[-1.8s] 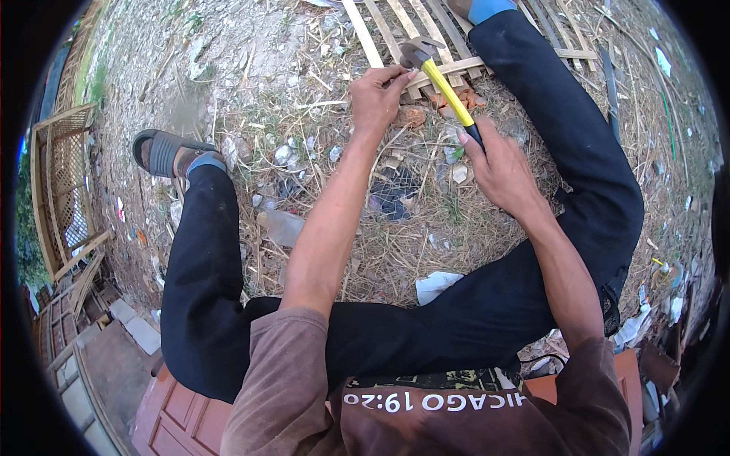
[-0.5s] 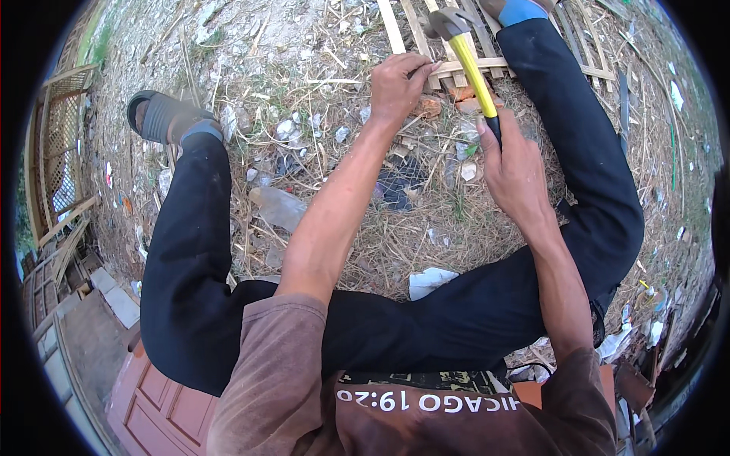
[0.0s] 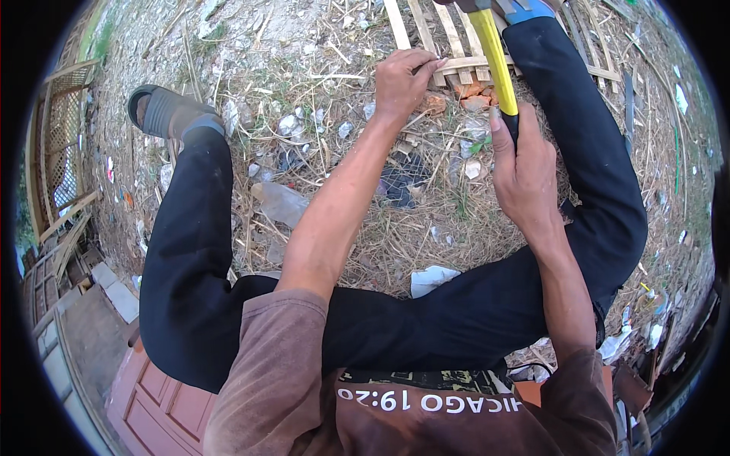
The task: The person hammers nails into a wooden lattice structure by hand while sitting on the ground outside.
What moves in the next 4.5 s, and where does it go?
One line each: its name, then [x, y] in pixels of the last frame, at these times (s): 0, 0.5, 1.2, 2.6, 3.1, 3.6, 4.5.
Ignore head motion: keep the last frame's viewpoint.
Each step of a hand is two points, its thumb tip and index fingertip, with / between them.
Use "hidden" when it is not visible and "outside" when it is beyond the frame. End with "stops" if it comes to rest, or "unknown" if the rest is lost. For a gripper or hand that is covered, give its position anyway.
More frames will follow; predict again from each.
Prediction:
yellow-handled claw hammer: [496, 62] [467, 85] [475, 84] [475, 91] [491, 73] [505, 77] [529, 111]
left hand: [441, 64]/[436, 58] [440, 63]/[433, 60] [440, 62]/[433, 57] [442, 63]/[434, 59] [439, 65]/[434, 58] [442, 68]/[433, 63] [467, 88]/[466, 57]
right hand: [489, 124]/[502, 123] [481, 133]/[494, 133] [483, 134]/[497, 137] [485, 132]/[496, 130] [482, 131]/[494, 133] [502, 124]/[510, 131] [524, 153]/[531, 160]

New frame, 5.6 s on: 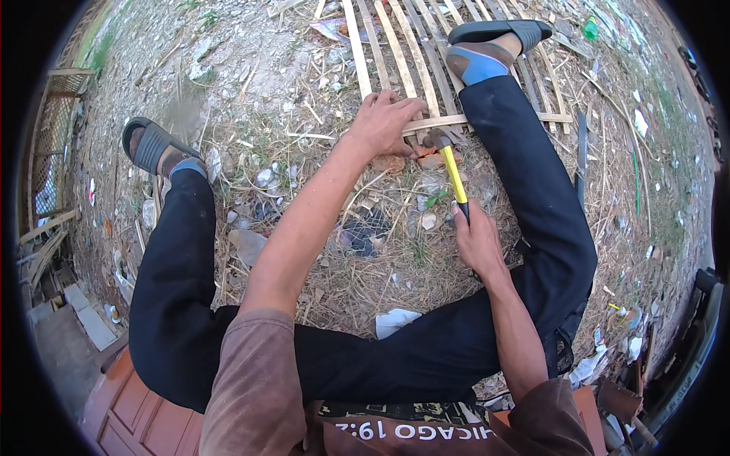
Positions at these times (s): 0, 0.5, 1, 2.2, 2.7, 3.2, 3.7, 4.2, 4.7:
yellow-handled claw hammer: [454, 174] [454, 174] [455, 157] [448, 137] [459, 162] [483, 170] [468, 172] [446, 142] [462, 118]
left hand: [408, 153]/[422, 110] [405, 154]/[422, 110] [399, 138]/[393, 94] [369, 128]/[363, 133] [369, 124]/[364, 129] [382, 118]/[373, 122] [382, 121]/[375, 124] [375, 129]/[368, 132] [371, 130]/[361, 131]
right hand: [459, 208]/[466, 211] [458, 210]/[466, 214] [456, 196]/[464, 201] [448, 179]/[456, 181] [458, 193]/[464, 195] [474, 206]/[476, 211] [464, 207]/[469, 211] [443, 182]/[452, 191] [452, 171]/[464, 176]

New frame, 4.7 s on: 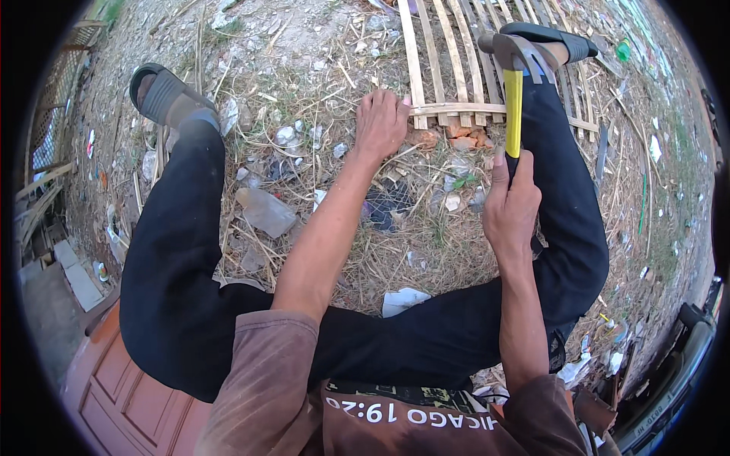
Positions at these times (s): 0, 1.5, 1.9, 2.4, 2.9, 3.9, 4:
yellow-handled claw hammer: [513, 109] [473, 140] [492, 148] [465, 148] [528, 145] [483, 157] [483, 148]
right hand: [496, 158]/[505, 165] [496, 171]/[499, 174] [480, 184]/[483, 189] [444, 176]/[452, 183] [492, 178]/[492, 185] [501, 175]/[503, 171] [501, 174]/[504, 170]

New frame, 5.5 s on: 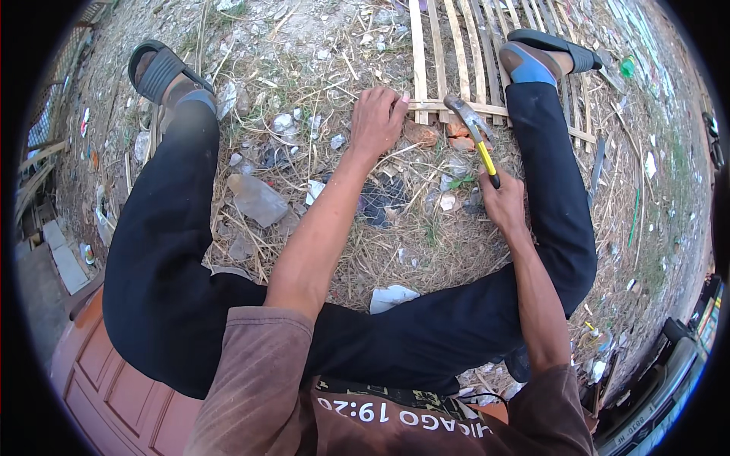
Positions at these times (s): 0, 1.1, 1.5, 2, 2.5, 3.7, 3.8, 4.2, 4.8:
yellow-handled claw hammer: [484, 154] [517, 143] [521, 129] [556, 140] [486, 142] [462, 129] [515, 110] [542, 122] [509, 122]
wooden slat lattice panel: [493, 46] [490, 50] [479, 61] [484, 53] [491, 55] [494, 54] [483, 61] [482, 59] [485, 50]
right hand: [485, 173]/[489, 175] [492, 161]/[493, 172] [483, 158]/[488, 182] [530, 159]/[506, 176] [493, 164]/[479, 186] [466, 154]/[468, 172] [482, 154]/[473, 168] [509, 154]/[494, 173] [499, 156]/[490, 174]

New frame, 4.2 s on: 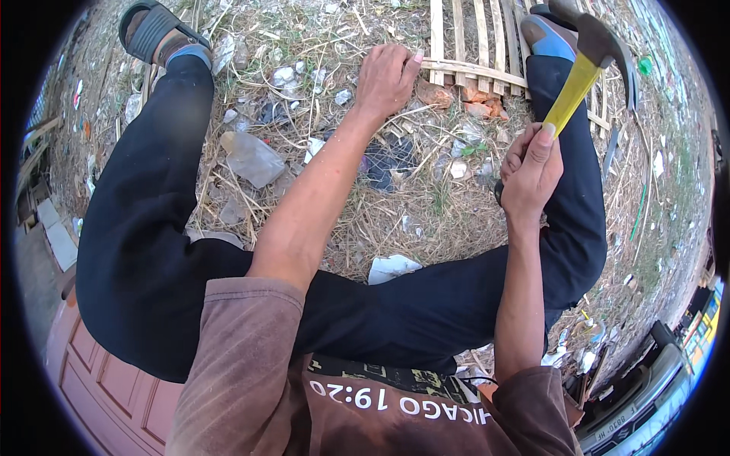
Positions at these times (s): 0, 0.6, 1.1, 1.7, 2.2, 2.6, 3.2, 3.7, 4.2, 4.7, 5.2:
yellow-handled claw hammer: [569, 98] [531, 95] [574, 252] [563, 369] [551, 353] [553, 328] [541, 342] [536, 331] [574, 200] [619, 60] outside
wooden slat lattice panel: [511, 25] [515, 19] [515, 12] outside outside [583, 4] [523, 3] outside stops
left hand: [421, 58]/[405, 64] [426, 61]/[413, 62] [446, 75]/[442, 59] [460, 67]/[455, 31] [559, 13]/outside outside [444, 46]/[439, 6] [424, 79]/[420, 43] unknown
right hand: [533, 125]/[514, 143] [518, 128]/[506, 146] [556, 278]/[528, 283] [528, 389]/[496, 376] [520, 377]/[489, 366] [526, 358]/[490, 349] [510, 370]/[478, 360] [507, 357]/[478, 349] [553, 237]/[522, 244] [583, 100]/[568, 101] [561, 40]/[548, 47]

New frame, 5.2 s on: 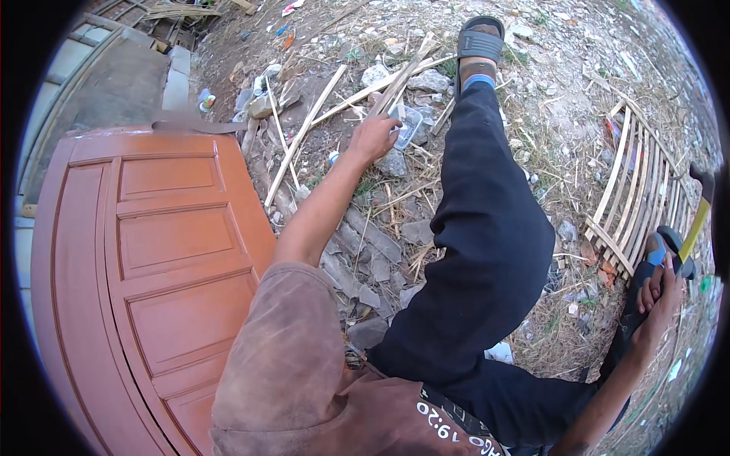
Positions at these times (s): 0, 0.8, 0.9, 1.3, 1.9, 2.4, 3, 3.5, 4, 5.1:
yellow-handled claw hammer: [695, 228] [672, 233] [672, 234] [674, 239] [671, 243] [686, 314] [660, 347] [641, 319] [629, 310] [617, 300]
left hand: [398, 136]/[396, 128] [400, 145]/[401, 135] [400, 145]/[401, 134] [396, 135]/[400, 117] [399, 137]/[395, 120] [356, 111]/[362, 90] [547, 56]/[550, 40] [639, 201]/[638, 198] [614, 242]/[613, 238] [610, 243]/[614, 242]
right hand: [671, 260]/[664, 260] [651, 261]/[644, 259] [650, 262]/[644, 260] [651, 267]/[645, 263] [649, 271]/[643, 268] [660, 329]/[654, 325] [641, 349]/[636, 351] [619, 328]/[616, 332] [607, 321]/[603, 326] [596, 320]/[591, 323]

